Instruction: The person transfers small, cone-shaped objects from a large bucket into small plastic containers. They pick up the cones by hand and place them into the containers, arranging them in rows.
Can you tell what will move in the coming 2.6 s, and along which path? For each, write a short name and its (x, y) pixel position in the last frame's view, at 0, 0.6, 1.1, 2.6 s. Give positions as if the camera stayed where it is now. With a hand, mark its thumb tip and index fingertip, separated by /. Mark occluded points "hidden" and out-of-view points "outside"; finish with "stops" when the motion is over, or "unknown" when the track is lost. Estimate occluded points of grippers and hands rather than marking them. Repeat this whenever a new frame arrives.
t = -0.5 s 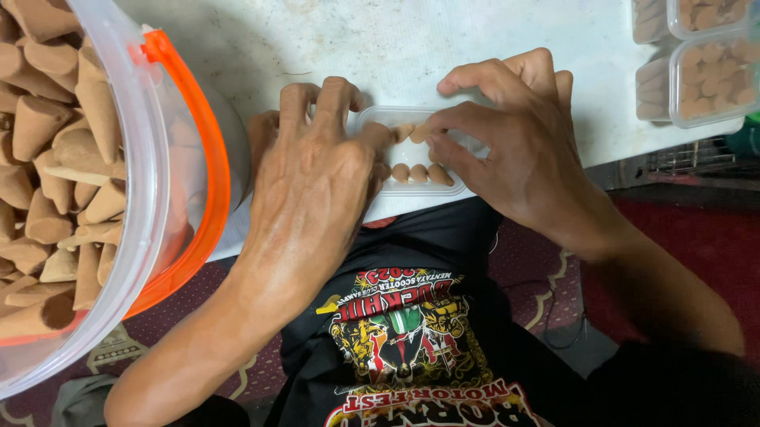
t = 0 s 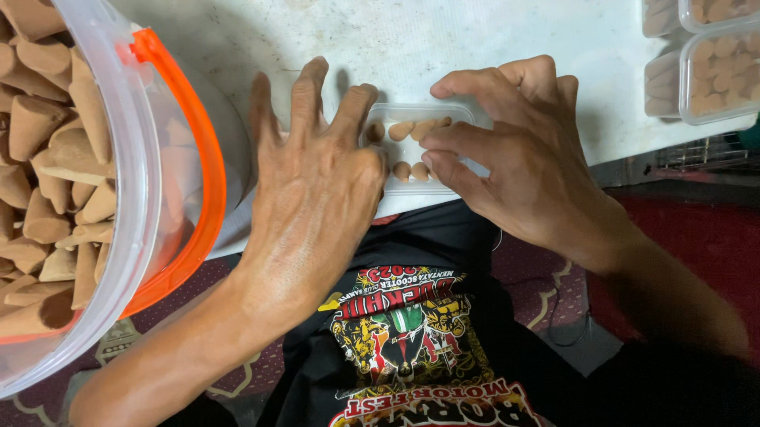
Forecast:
small brown cone: (427, 154) (444, 151) (436, 149) (438, 155)
left hand: (370, 154)/(365, 167) (397, 144)/(366, 170) (381, 147)/(416, 142) (405, 126)/(374, 139)
right hand: (428, 150)/(429, 150) (456, 147)/(467, 143) (417, 178)/(434, 185) (442, 167)/(455, 163)

